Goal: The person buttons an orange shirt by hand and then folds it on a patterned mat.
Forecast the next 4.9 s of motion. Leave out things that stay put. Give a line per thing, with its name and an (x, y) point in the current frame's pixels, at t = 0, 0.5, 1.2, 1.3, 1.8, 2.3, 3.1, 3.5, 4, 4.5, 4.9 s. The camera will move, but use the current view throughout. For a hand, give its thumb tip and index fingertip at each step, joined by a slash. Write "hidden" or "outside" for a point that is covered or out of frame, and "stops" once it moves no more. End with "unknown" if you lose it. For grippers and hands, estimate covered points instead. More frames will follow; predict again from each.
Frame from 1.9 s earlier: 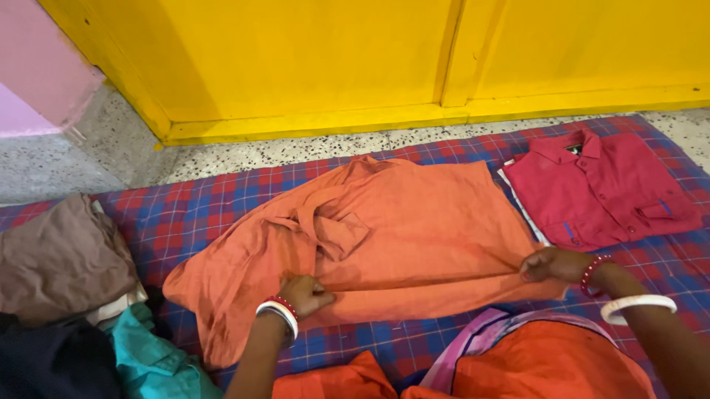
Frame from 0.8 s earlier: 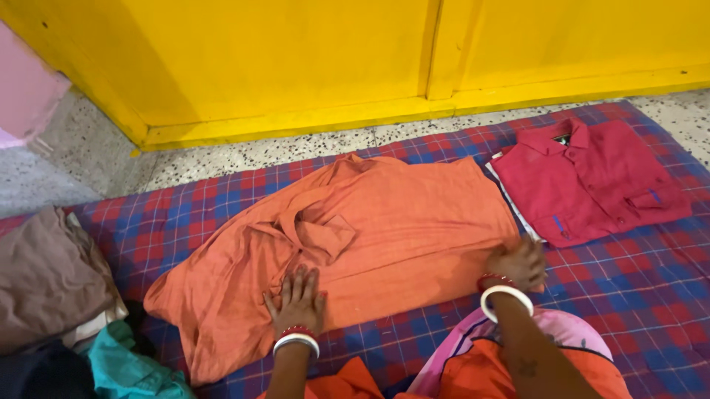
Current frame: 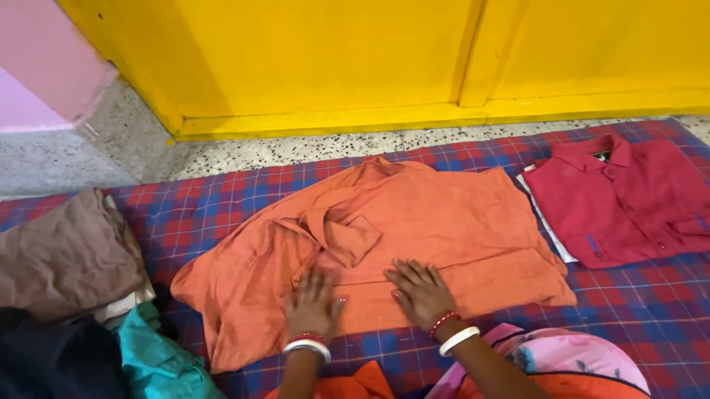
orange button-up shirt: (375, 253) (377, 254) (363, 259) (367, 259) (365, 257) (360, 255) (367, 255) (360, 254) (371, 250) stops
left hand: (341, 301)/(328, 274) (294, 308)/(286, 287) (284, 309)/(273, 296) (280, 302)/(269, 292) (264, 270)/(268, 271) (261, 273)/(269, 272) (267, 287)/(279, 282) (252, 278)/(262, 279) (256, 290)/(263, 292) (229, 319)/(215, 331) (245, 292)/(242, 287)
right hand: (395, 292)/(389, 271) (327, 278)/(322, 260) (399, 184)/(397, 180) (395, 220)/(393, 218) (384, 240)/(392, 223) (397, 195)/(403, 174) (385, 240)/(381, 230) (433, 224)/(422, 220) (468, 280)/(462, 282) (357, 317)/(342, 306) (343, 323)/(325, 304)

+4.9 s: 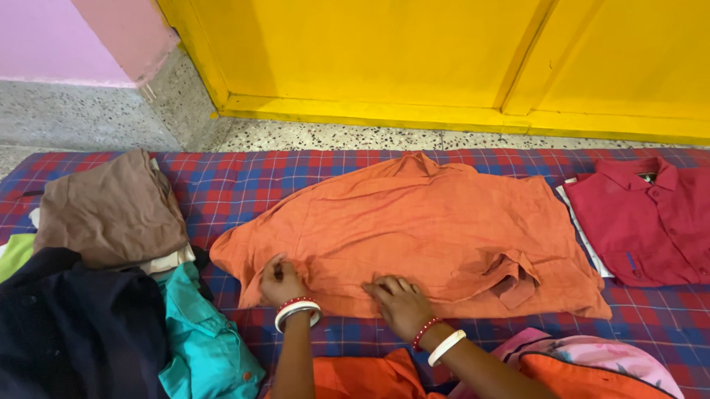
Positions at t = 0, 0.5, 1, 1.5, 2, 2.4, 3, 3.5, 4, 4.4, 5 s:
orange button-up shirt: (410, 242) (406, 242) (410, 242) (410, 242) (409, 241) (406, 249) (406, 246) (407, 253) (412, 250) (400, 254) (407, 255)
left hand: (285, 264)/(283, 259) (333, 266)/(326, 249) (352, 263)/(336, 242) (395, 277)/(386, 252) (391, 259)/(381, 245) (385, 219)/(370, 195) (389, 221)/(371, 197) (373, 232)/(360, 211) (336, 229)/(316, 214) (341, 228)/(323, 207) (282, 201)/(294, 211)
right hand: (382, 306)/(366, 285) (377, 311)/(364, 287) (462, 258)/(460, 249) (517, 267)/(513, 252) (512, 245)/(505, 236) (432, 190)/(430, 178) (418, 126)/(410, 117) (447, 259)/(439, 247) (373, 219)/(372, 201) (359, 176)/(359, 175) (346, 236)/(337, 223)

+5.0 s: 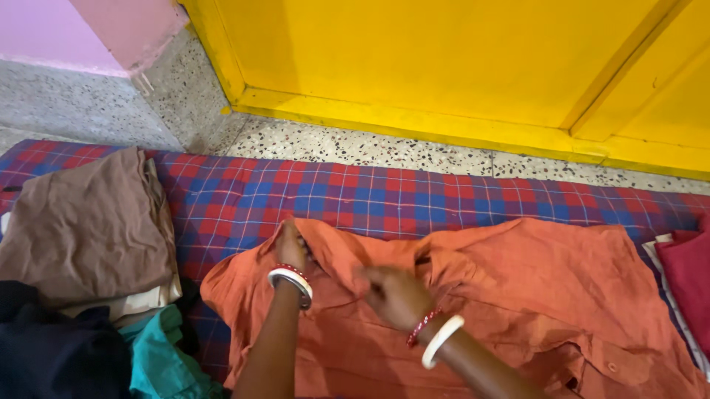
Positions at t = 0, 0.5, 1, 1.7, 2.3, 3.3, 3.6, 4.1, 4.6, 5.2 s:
orange button-up shirt: (438, 313) (435, 312) (434, 314) (432, 314) (434, 314) (433, 293) (440, 299) (448, 309) (441, 305) (433, 312)
left hand: (293, 221)/(305, 232) (301, 228)/(276, 211) (337, 273)/(320, 237) (333, 266)/(327, 242) (310, 244)/(308, 234) (395, 259)/(400, 219) (387, 250)/(411, 227) (492, 288)/(490, 257) (444, 295)/(433, 257) (471, 295)/(451, 264)
right hand: (365, 288)/(356, 270) (456, 288)/(472, 251) (512, 244)/(511, 250) (514, 308)/(506, 294) (586, 297)/(579, 256) (596, 239)/(580, 213) (621, 239)/(610, 228) (544, 289)/(544, 257) (579, 278)/(600, 256) (623, 354)/(663, 344)

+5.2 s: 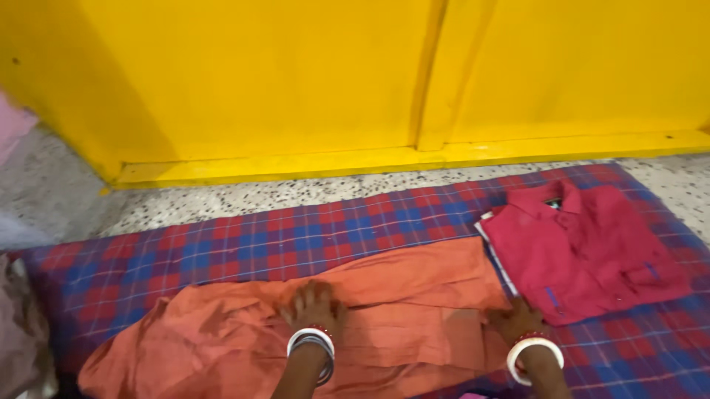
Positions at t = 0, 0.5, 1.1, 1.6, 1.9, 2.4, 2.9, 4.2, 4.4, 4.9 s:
orange button-up shirt: (327, 332) (330, 311) (322, 310) (274, 351) (256, 354) (239, 356) (220, 363) (329, 320) (337, 321) (345, 319)
left hand: (345, 306)/(328, 284) (455, 259)/(442, 231) (442, 233)/(437, 232) (302, 266)/(304, 263) (246, 297)/(250, 291) (121, 319)/(117, 309) (221, 333)/(209, 310) (232, 298)/(239, 300) (259, 302)/(261, 305) (282, 280)/(261, 275)
right hand: (487, 314)/(513, 296) (485, 333)/(495, 316) (470, 308)/(461, 283) (349, 350)/(349, 314) (278, 365)/(278, 325) outside/(145, 397) (265, 340)/(267, 319) (346, 376)/(329, 365) (371, 337)/(364, 327) (382, 259)/(392, 249)

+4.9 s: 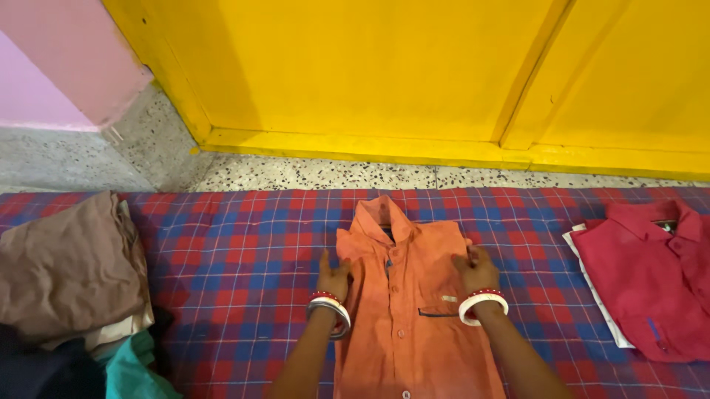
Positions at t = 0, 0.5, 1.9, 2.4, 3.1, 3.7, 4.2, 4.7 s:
orange button-up shirt: (408, 310) (415, 312) (426, 223) (415, 326) (424, 323) (449, 225) (390, 301) (389, 293)
left hand: (350, 260)/(328, 251) (346, 248)/(341, 250) (337, 204)/(344, 199) (340, 297)/(345, 303) (366, 282)/(359, 278) (375, 194)/(373, 174) (267, 288)/(289, 293) (317, 290)/(310, 263)
right hand: (455, 258)/(467, 249) (487, 255)/(491, 261) (513, 218)/(496, 207) (506, 304)/(482, 305) (487, 293)/(482, 289) (528, 209)/(534, 189) (428, 388)/(413, 377) (400, 391)/(396, 346)

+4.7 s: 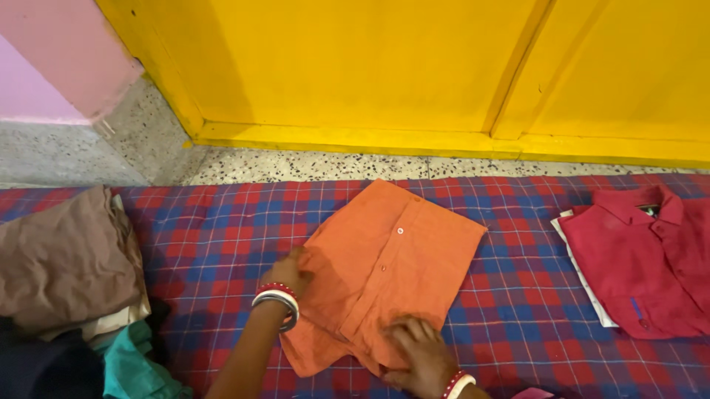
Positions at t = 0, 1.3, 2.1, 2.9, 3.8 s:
orange button-up shirt: (379, 277) (382, 271) (352, 297) (388, 242) (406, 294)
left hand: (310, 276)/(303, 250) (386, 241)/(378, 220) (294, 251)/(289, 251) (325, 247)/(330, 234) (379, 285)/(356, 255)
right hand: (390, 369)/(386, 327) (454, 245)/(453, 246) (394, 370)/(367, 341) (473, 284)/(467, 261) (438, 281)/(461, 252)

